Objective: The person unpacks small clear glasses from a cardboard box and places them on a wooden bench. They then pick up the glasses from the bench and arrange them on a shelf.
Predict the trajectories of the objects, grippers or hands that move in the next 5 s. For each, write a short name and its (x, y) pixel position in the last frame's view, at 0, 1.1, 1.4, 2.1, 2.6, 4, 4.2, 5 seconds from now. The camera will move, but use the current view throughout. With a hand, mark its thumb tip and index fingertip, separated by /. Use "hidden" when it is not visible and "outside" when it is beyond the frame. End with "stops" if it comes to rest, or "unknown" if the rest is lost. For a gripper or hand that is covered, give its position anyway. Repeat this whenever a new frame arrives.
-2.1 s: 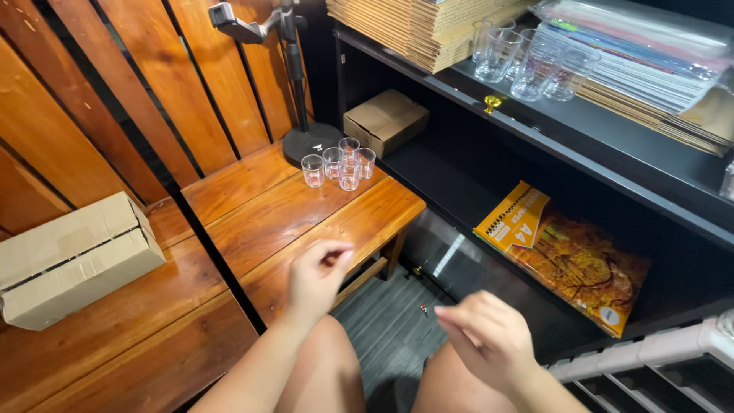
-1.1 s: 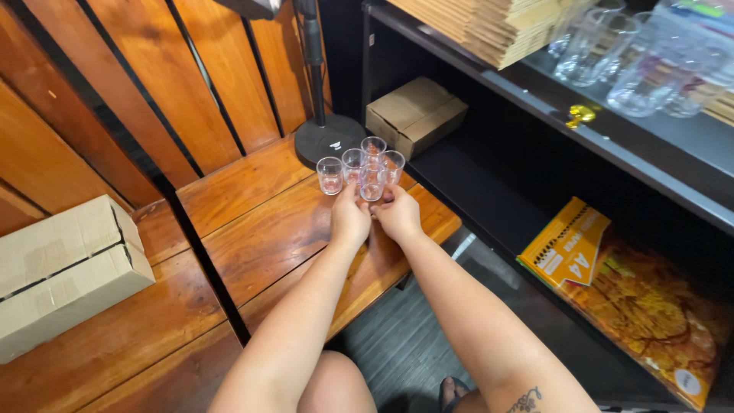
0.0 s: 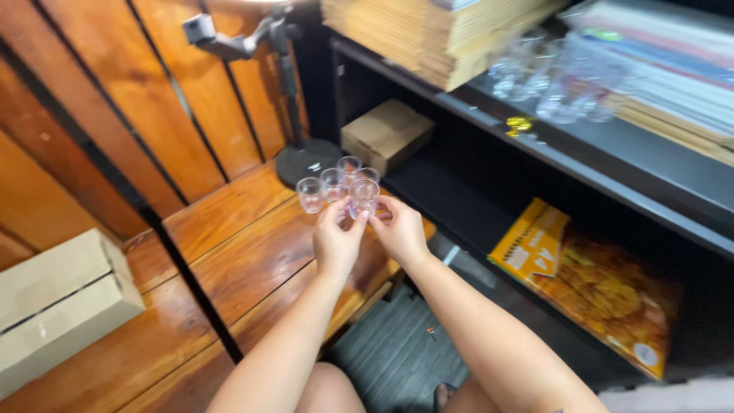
small clear glass: (364, 197) (678, 118) (671, 111) (676, 112) stops
small clear glass: (310, 195) (310, 195) (310, 195) (310, 195) (310, 195) (310, 195) (310, 195) (317, 219)
left hand: (364, 214)/(346, 197) (652, 156)/(644, 127) (651, 145)/(643, 116) (660, 152)/(648, 116) (644, 181)/(651, 140) (301, 214)/(292, 195) (302, 215)/(288, 189) (313, 233)/(301, 213)
right hand: (368, 217)/(375, 197) (657, 146)/(693, 128) (654, 139)/(681, 123) (658, 135)/(684, 124) (663, 171)/(709, 139) (319, 233)/(331, 211) (311, 221)/(324, 199) (314, 236)/(326, 216)

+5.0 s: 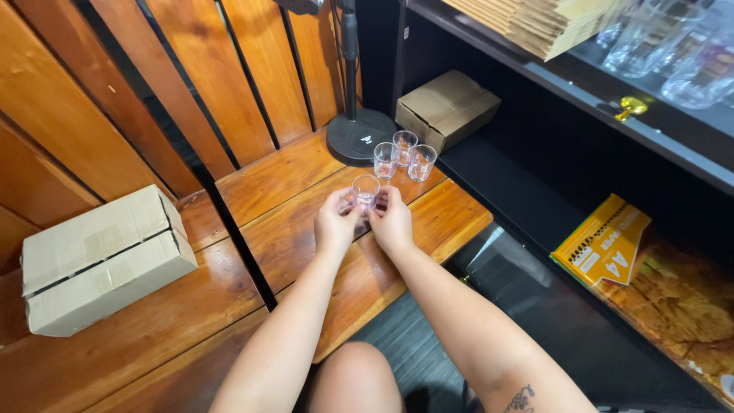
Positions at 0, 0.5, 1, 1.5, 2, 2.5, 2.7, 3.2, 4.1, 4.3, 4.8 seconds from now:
small clear glass: (366, 193) (427, 186) (689, 141) outside outside outside outside stops
left hand: (362, 207)/(351, 186) (427, 209)/(410, 180) (705, 185)/(679, 152) outside outside outside outside (542, 251)/(545, 236) (468, 277)/(465, 268) stops
right hand: (364, 210)/(378, 191) (422, 212)/(445, 188) (686, 188)/outside outside outside outside outside (547, 254)/(550, 237) (473, 280)/(470, 266) (470, 276)/(467, 276) (468, 278)/(469, 276)

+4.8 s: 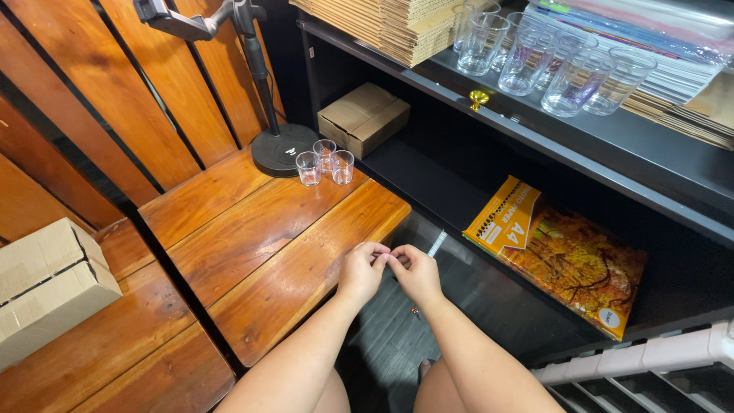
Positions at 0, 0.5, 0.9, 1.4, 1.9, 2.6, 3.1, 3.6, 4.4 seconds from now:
small clear glass: (342, 166) (342, 166) (342, 166) (342, 166) (350, 172) (522, 147) (662, 107) (669, 101) (675, 100)
left hand: (387, 256)/(388, 252) (379, 236)/(383, 232) (334, 176)/(334, 176) (338, 177)/(328, 162) (348, 183)/(335, 169) (502, 177)/(504, 147) (638, 133)/(638, 113) (639, 121)/(647, 104) (648, 131)/(652, 99)
right hand: (388, 257)/(389, 256) (398, 242)/(398, 242) (384, 188)/(383, 184) (336, 180)/(346, 162) (347, 188)/(357, 168) (510, 179)/(543, 146) (642, 136)/(708, 98) (654, 124)/(727, 87) (664, 123)/outside

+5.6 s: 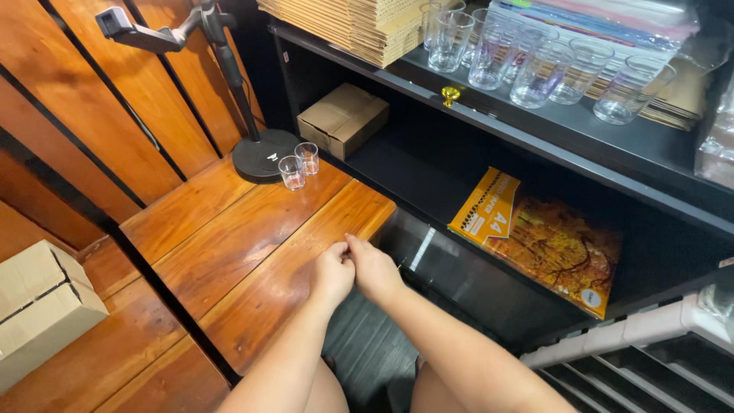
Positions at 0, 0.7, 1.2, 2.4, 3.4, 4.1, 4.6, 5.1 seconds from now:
small clear glass: (292, 172) (292, 172) (292, 172) (293, 181) (521, 140) (664, 116) (679, 106) (678, 104)
left hand: (349, 258)/(355, 248) (359, 259)/(357, 253) (357, 258)/(354, 254) (295, 189)/(282, 175) (532, 158)/(511, 130) (672, 127)/(645, 110) (669, 132)/(672, 125) (666, 136)/(677, 122)
right hand: (352, 257)/(345, 236) (352, 260)/(345, 243) (348, 260)/(342, 245) (293, 197)/(301, 175) (526, 179)/(564, 142) (640, 157)/(700, 127) (637, 171)/(676, 132) (634, 167)/(678, 139)

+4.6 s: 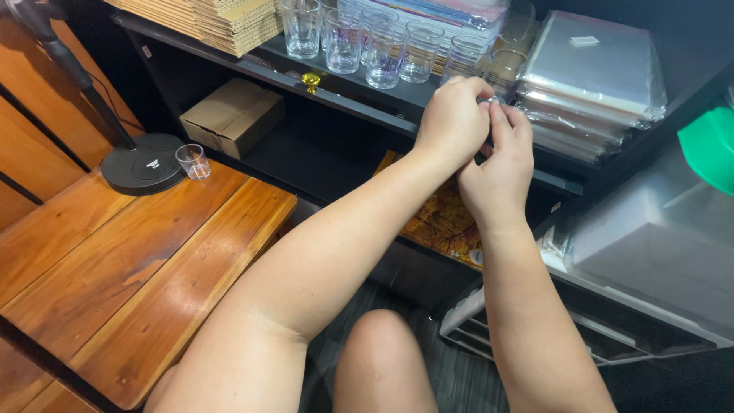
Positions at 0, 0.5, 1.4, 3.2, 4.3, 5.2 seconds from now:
left hand: (486, 101)/(492, 95) (488, 105)/(497, 92) (311, 209)/(313, 189) outside (190, 190)/(186, 182) (195, 175)/(184, 167)
right hand: (461, 138)/(485, 100) (461, 135)/(490, 106) (305, 223)/(300, 197) (447, 372)/(444, 370) (221, 208)/(217, 192) (196, 179)/(206, 165)

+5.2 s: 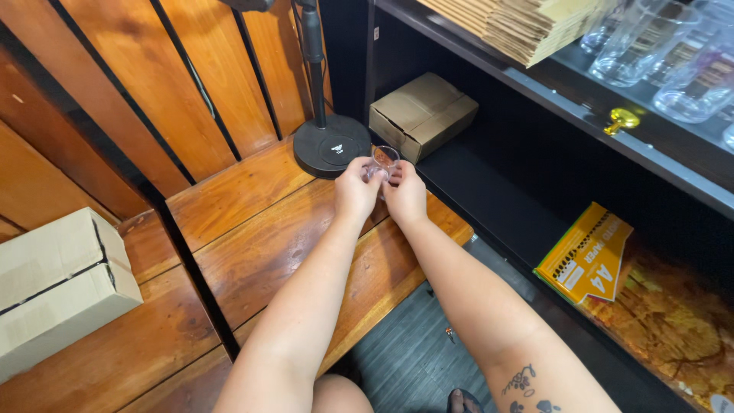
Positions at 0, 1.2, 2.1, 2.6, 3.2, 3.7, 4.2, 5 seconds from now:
small clear glass: (383, 164) outside outside outside hidden hidden hidden hidden
taped light cardboard box: (57, 287) (57, 287) (57, 287) (57, 287) (57, 287) (57, 287) (27, 284) (142, 336)
left hand: (383, 174)/(373, 162) outside outside outside (384, 397)/(382, 359) outside outside outside
right hand: (381, 178)/(394, 165) outside outside outside (395, 386)/(391, 369) (243, 336)/(242, 324) (83, 329)/(114, 269) (203, 367)/(217, 327)

